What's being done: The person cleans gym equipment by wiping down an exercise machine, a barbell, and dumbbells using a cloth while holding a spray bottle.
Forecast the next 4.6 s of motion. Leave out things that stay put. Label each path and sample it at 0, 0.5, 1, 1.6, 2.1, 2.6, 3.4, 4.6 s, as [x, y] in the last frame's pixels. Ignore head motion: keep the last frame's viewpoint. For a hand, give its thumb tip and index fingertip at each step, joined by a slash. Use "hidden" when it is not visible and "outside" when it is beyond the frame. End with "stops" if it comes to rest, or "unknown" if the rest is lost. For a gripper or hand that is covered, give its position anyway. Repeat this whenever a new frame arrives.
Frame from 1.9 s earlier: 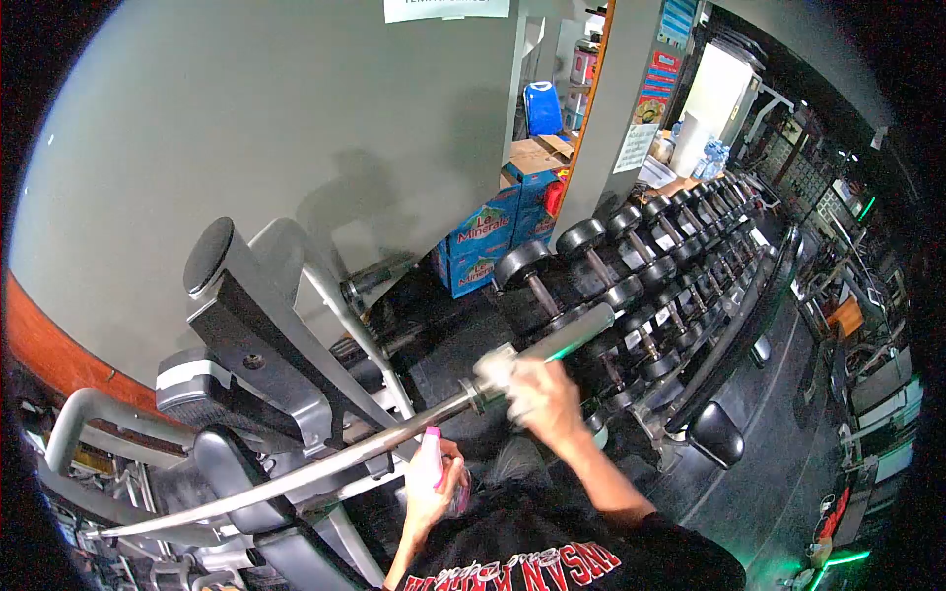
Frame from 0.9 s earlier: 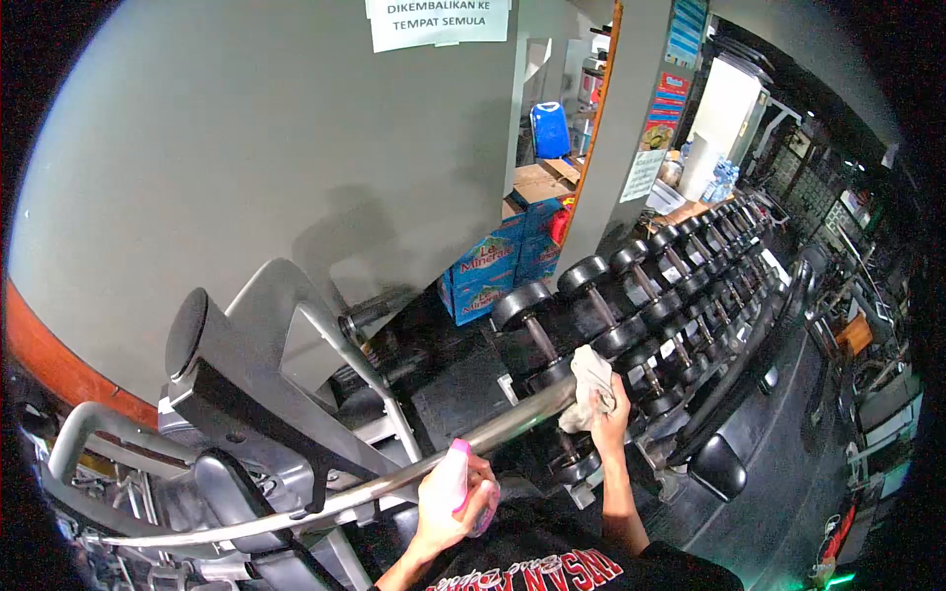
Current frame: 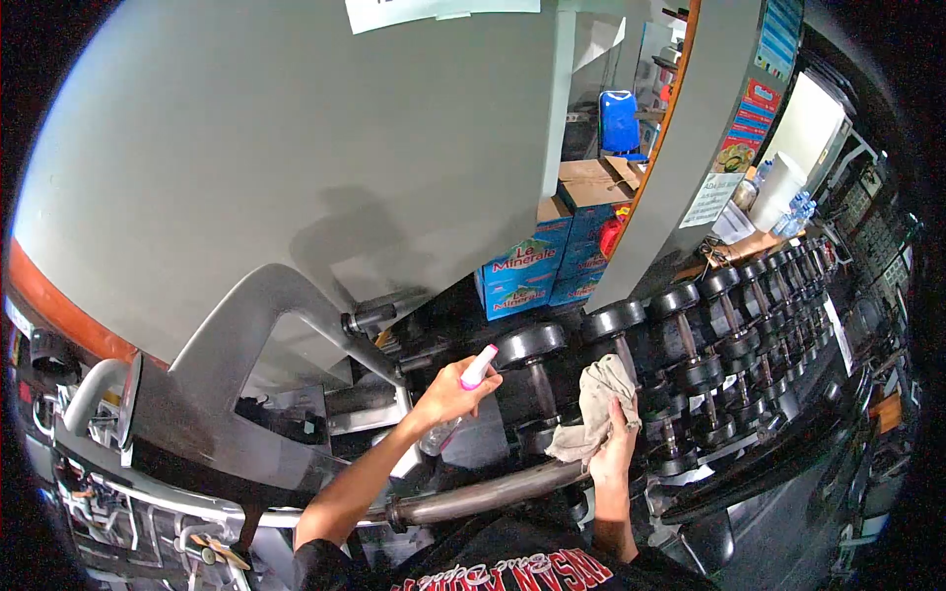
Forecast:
pink and white spray bottle: [461, 396] [483, 384] [461, 400] [466, 404] [465, 410] [460, 408] [449, 401] [465, 406]
beige cleaning cloth: [600, 405] [593, 360] [546, 323] [522, 346] [570, 353] [518, 347] [504, 350] [565, 329]
left hand: [498, 377]/[493, 376] [511, 375]/[506, 374] [489, 396]/[486, 391] [494, 400]/[489, 395] [492, 404]/[488, 399] [487, 401]/[483, 393] [476, 393]/[472, 386] [489, 400]/[485, 392]
right hand: [615, 394]/[621, 375] [601, 350]/[607, 339] [557, 344]/[551, 323] [528, 371]/[515, 355] [571, 349]/[578, 331] [490, 371]/[488, 361] [493, 371]/[491, 362] [565, 339]/[563, 321]

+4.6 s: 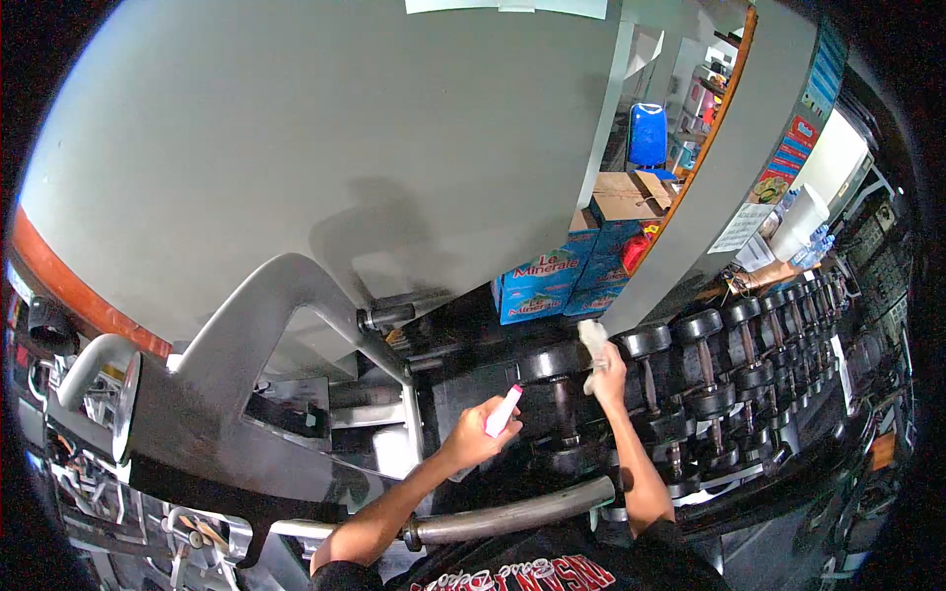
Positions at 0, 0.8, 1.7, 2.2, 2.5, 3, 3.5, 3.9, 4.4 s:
beige cleaning cloth: [594, 349] [540, 360] [602, 346] [581, 335] [578, 322] [582, 324] [555, 336] [540, 321] [557, 319]
right hand: [593, 359]/[593, 340] [527, 388]/[519, 382] [609, 332]/[613, 319] [586, 330]/[569, 331] [579, 322]/[561, 321] [578, 312]/[560, 315] [566, 335]/[549, 335] [550, 329]/[531, 321] [554, 313]/[540, 309]

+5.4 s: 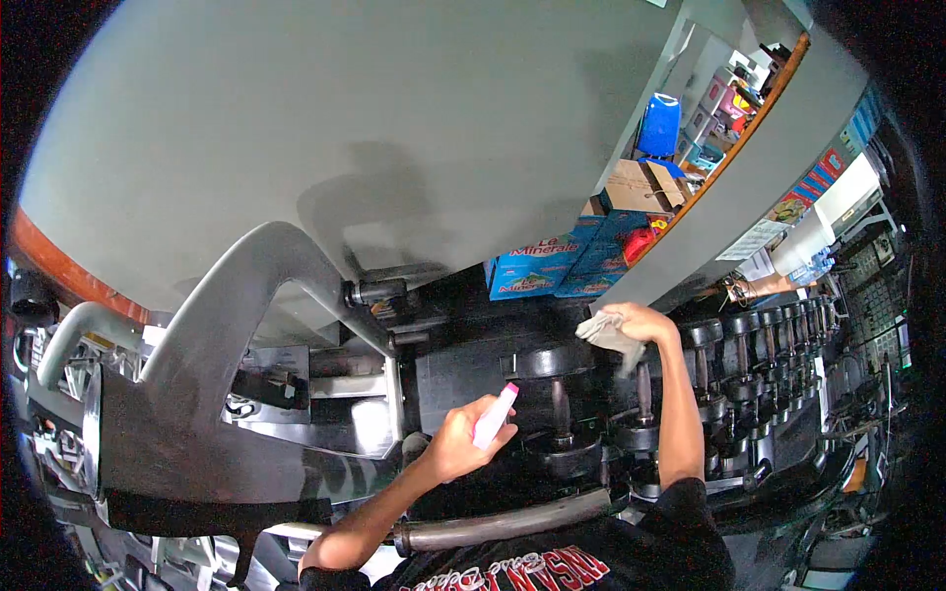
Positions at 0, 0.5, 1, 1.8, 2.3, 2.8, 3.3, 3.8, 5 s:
beige cleaning cloth: [609, 334] [537, 334] [573, 361] [584, 385] [573, 394] [514, 401] [517, 386] [564, 396] [596, 372]
left hand: [514, 428]/[509, 413] [517, 431]/[512, 416] [519, 435]/[512, 420] [524, 437]/[521, 429] [520, 432]/[516, 422] [510, 420]/[505, 409] [511, 421]/[509, 409] [517, 430]/[512, 420] [515, 433]/[512, 420]
right hand: [617, 326]/[597, 315] [546, 331]/[532, 330] [597, 381]/[571, 365] [594, 371]/[593, 363] [588, 385]/[583, 380] [524, 390]/[511, 385] [536, 375]/[532, 369] [585, 390]/[578, 382] [595, 394]/[594, 377]

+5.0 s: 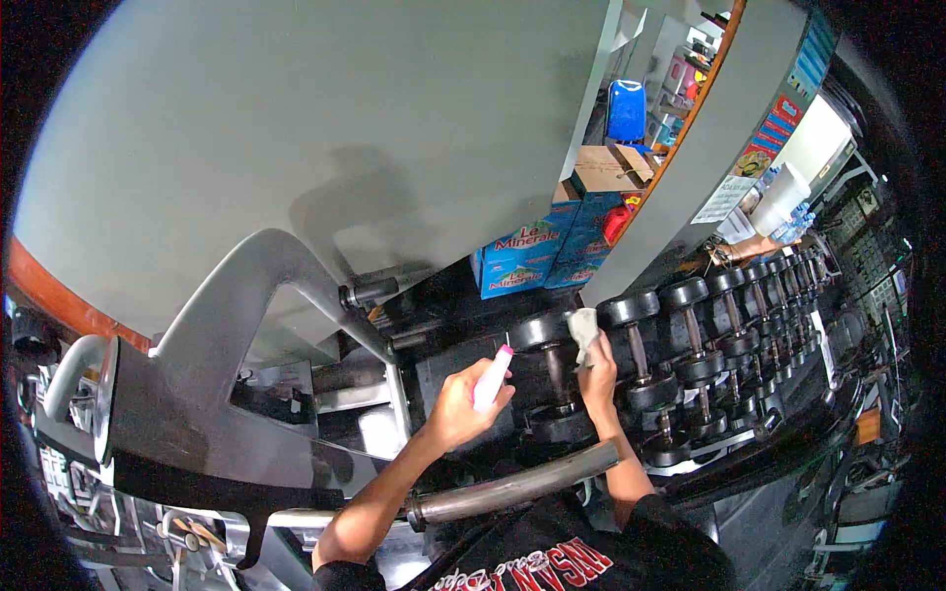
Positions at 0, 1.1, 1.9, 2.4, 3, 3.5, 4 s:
pink and white spray bottle: [485, 392] [493, 398] [493, 419] [492, 415] [495, 413] [504, 406] [496, 401]
beige cleaning cloth: [584, 332] [539, 379] [620, 395] [546, 375] [549, 380] [561, 363] [544, 359]
left hand: [509, 386]/[504, 374] [517, 396]/[511, 387] [530, 414]/[520, 413] [524, 415]/[517, 410] [524, 412]/[517, 404] [527, 413]/[518, 407] [521, 405]/[514, 399]
right hand: [587, 355]/[583, 338] [555, 368]/[544, 357] [627, 387]/[630, 370] [570, 391]/[555, 382] [561, 392]/[554, 387] [585, 375]/[575, 358] [574, 375]/[559, 360]

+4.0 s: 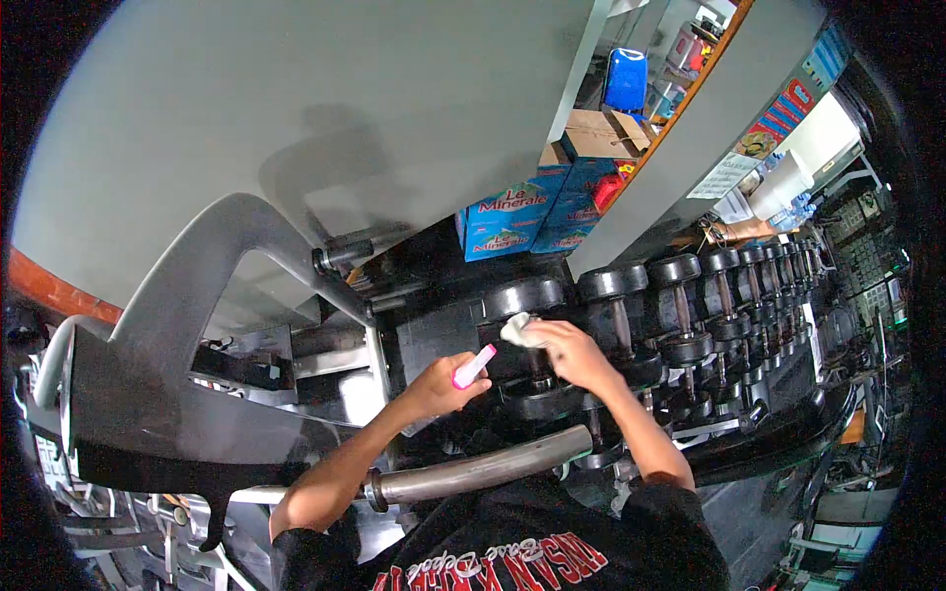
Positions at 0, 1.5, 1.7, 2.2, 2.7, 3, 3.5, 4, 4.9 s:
beige cleaning cloth: [519, 331] [587, 372] [552, 365] [497, 381] [564, 367] [556, 366] [545, 376] [580, 364] [504, 386]
left hand: [490, 382]/[483, 375] [489, 383]/[484, 371] [494, 387]/[490, 377] [478, 363]/[472, 351] [475, 364]/[469, 350] [478, 366]/[470, 352] [480, 371]/[471, 355] [486, 379]/[478, 361] [491, 383]/[487, 365]
right hand: [550, 350]/[535, 333] [576, 359]/[567, 358] [566, 361]/[560, 358] [524, 382]/[519, 380] [588, 366]/[575, 364] [568, 367]/[554, 364] [508, 387]/[494, 381] [585, 366]/[571, 362] [525, 387]/[513, 379]

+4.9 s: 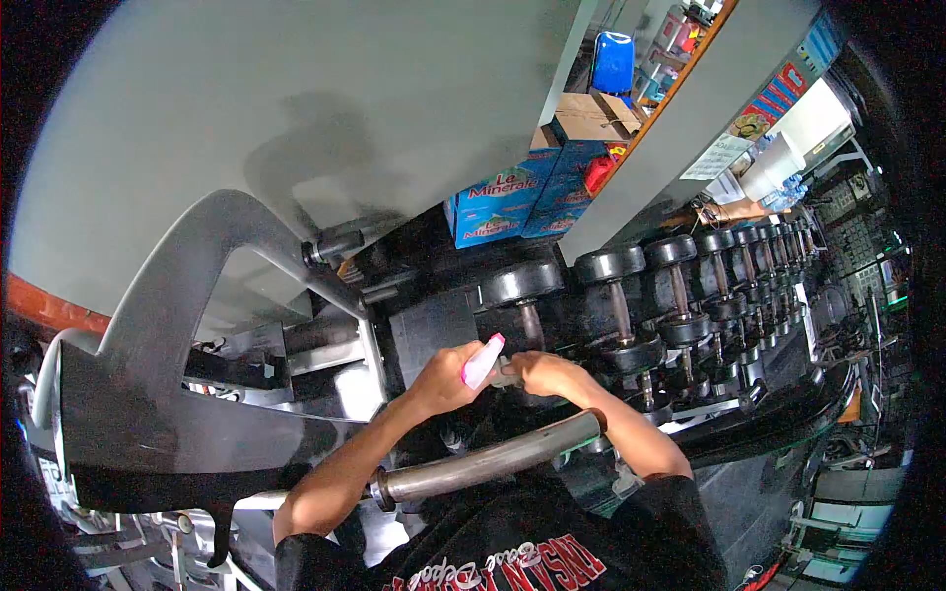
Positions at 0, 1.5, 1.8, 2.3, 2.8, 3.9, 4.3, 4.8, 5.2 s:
pink and white spray bottle: [476, 371] [473, 371] [476, 374] [476, 369] [469, 368] [479, 372] [474, 360] [448, 573] [481, 590]
beige cleaning cloth: [506, 374] [568, 356] [557, 352] [512, 372] [521, 367] [526, 366] [607, 360] [606, 502] [561, 561]
left hand: [494, 371]/[489, 353] [490, 377]/[480, 361] [493, 380]/[481, 365] [491, 376]/[488, 364] [488, 375]/[483, 358] [496, 380]/[490, 370] [496, 368]/[491, 353] [491, 569]/[490, 561] [504, 589]/[504, 584]
right hand: [526, 374]/[513, 366] [579, 355]/[569, 353] [570, 355]/[566, 351] [533, 372]/[521, 369] [547, 368]/[530, 364] [548, 363]/[541, 360] [619, 355]/[614, 338] [642, 493]/[628, 472] [595, 558]/[577, 538]

